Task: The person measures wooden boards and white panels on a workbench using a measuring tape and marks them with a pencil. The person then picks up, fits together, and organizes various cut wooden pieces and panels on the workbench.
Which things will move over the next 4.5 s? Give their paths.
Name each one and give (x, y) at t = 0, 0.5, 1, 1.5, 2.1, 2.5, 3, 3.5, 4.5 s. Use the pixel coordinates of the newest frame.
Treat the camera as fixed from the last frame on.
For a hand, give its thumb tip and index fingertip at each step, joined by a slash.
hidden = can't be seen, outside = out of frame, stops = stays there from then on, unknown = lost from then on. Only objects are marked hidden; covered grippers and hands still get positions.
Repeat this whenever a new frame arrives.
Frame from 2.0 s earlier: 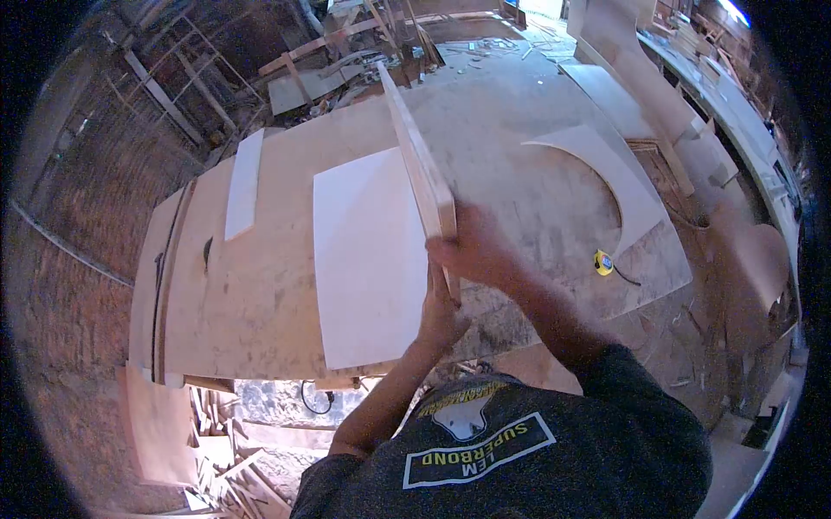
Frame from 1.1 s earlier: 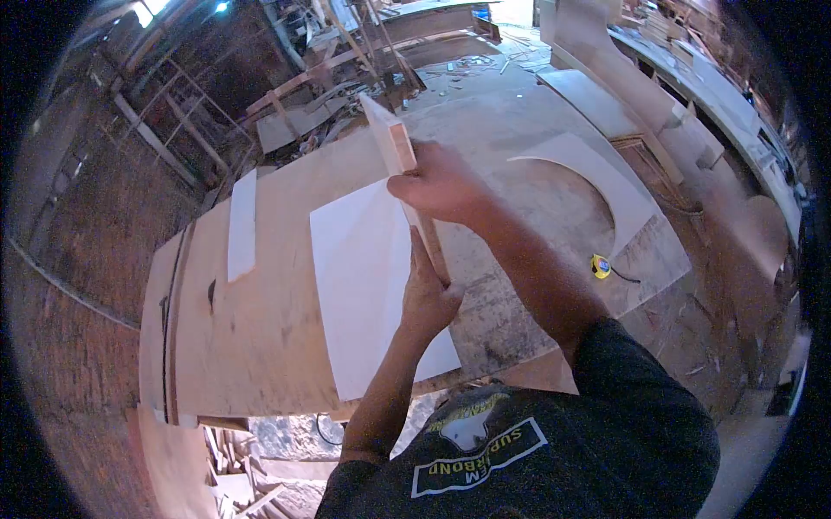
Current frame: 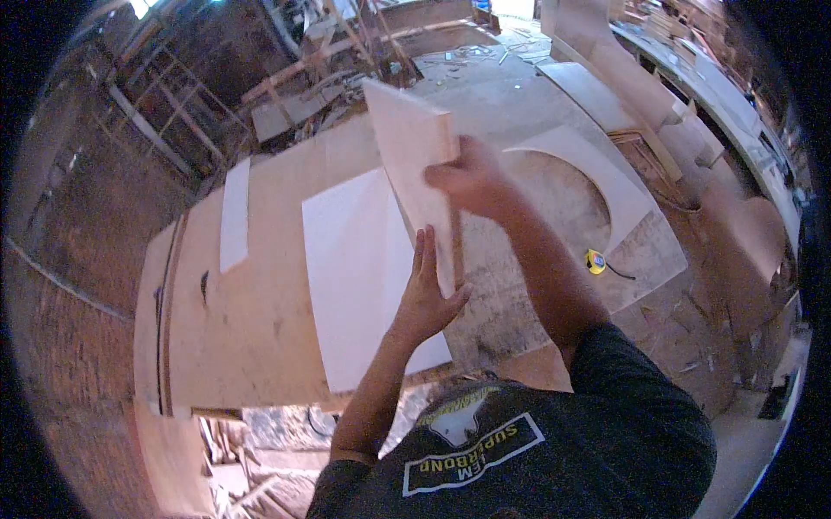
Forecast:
white rectangular wooden panel: (413, 171) (484, 222) (483, 239) (480, 247) (477, 233) stops
left hand: (462, 289)/(425, 231) (414, 369)/(399, 354) (372, 377)/(362, 374) (373, 379)/(350, 368) (366, 370)/(334, 367) (376, 368)/(333, 361) (378, 367)/(333, 362) (383, 366)/(339, 365) (398, 374)/(359, 368)
right hand: (432, 177)/(432, 165) (563, 262)/(562, 250) (554, 294)/(554, 293) (574, 302)/(578, 311) (559, 325)/(572, 319) (539, 309)/(560, 281) (539, 309)/(549, 296) (550, 293)/(562, 281) (548, 290)/(558, 277)

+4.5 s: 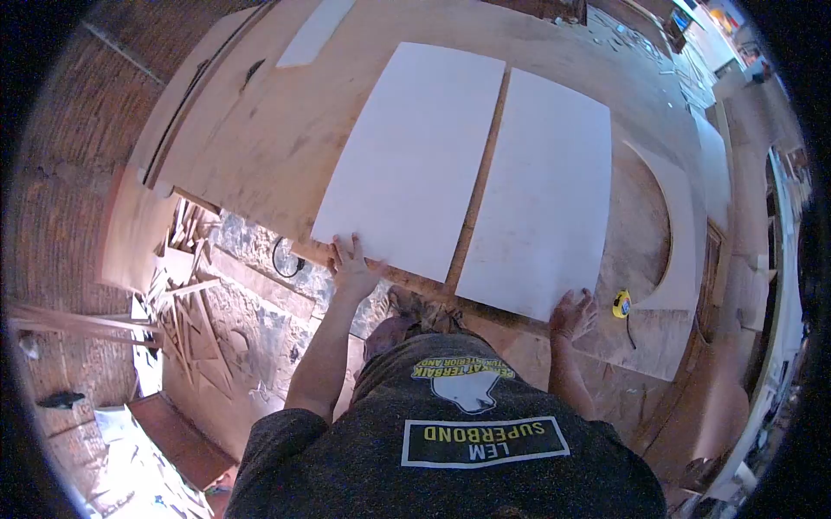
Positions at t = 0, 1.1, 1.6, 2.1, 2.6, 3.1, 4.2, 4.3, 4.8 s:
narrow white board strip: (316, 29) (316, 29) (316, 29) (316, 29) (316, 29) (314, 24) (263, 121) (245, 144) (184, 259)
left hand: (385, 263)/(352, 233) (221, 336)/(221, 336) (230, 348)/(233, 353) (190, 303)/(193, 308) (169, 260)/(171, 267) (178, 247)/(177, 255) (183, 230)/(186, 233) (184, 226)/(187, 228) (174, 234)/(184, 247)
right hand: (571, 293)/(586, 290) (326, 230)/(334, 216) (269, 148)/(285, 137) (233, 102)/(258, 88) (252, 72)/(278, 57) (268, 62)/(297, 43) (213, 205)/(237, 182) (197, 226)/(218, 206) (142, 317)/(153, 309)

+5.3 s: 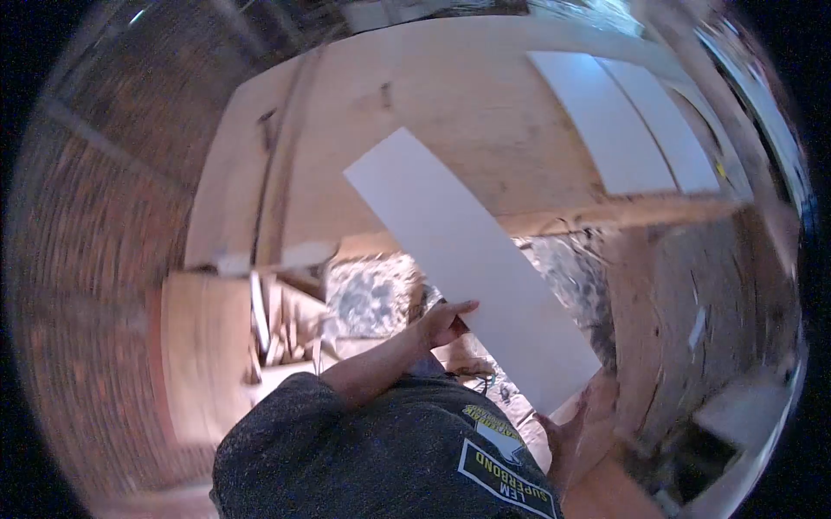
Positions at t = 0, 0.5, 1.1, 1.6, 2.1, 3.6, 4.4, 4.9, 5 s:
narrow white board strip: (474, 259) (292, 229) (218, 212) stops
large white-faced plywood panel: (610, 493) (610, 493) (610, 493) (610, 493) (610, 493) outside outside outside outside
left hand: (473, 300)/(478, 291) (260, 233)/(264, 229) (268, 213)/(267, 209) (389, 299)/(389, 294) (553, 371)/(550, 367) (585, 508)/(580, 502) outside outside outside
right hand: (532, 416)/(586, 384) (514, 381)/(535, 368) (411, 414)/(430, 416) (431, 472)/(437, 468) (487, 515)/(488, 514) outside outside stops

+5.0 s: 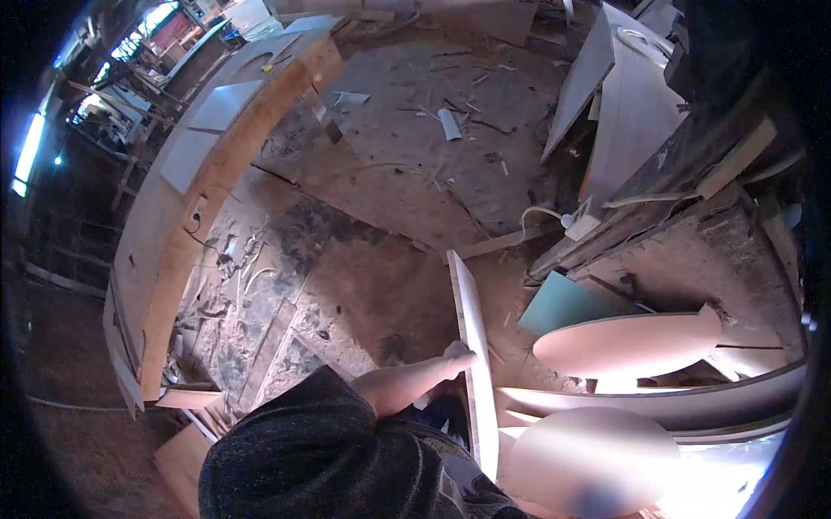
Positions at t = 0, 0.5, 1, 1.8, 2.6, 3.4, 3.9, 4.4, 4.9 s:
large white-faced plywood panel: (475, 363) (469, 367) (379, 301) (210, 198) (203, 153) (195, 136) (210, 123) (214, 134) (211, 138)
left hand: (475, 359)/(471, 357) (461, 353)/(461, 346) (324, 315)/(329, 305) (150, 255)/(155, 248) (156, 188)/(162, 185) (159, 197)/(159, 196) (196, 185)/(191, 178) (183, 197)/(181, 202) (187, 199)/(192, 200)
right hand: (496, 447)/(501, 453) (489, 444)/(493, 451) (470, 411)/(475, 420) (308, 173)/(332, 180) (249, 143)/(261, 149) (204, 174)/(209, 171) (265, 92)/(268, 78) (272, 83)/(270, 80) (266, 88)/(275, 84)

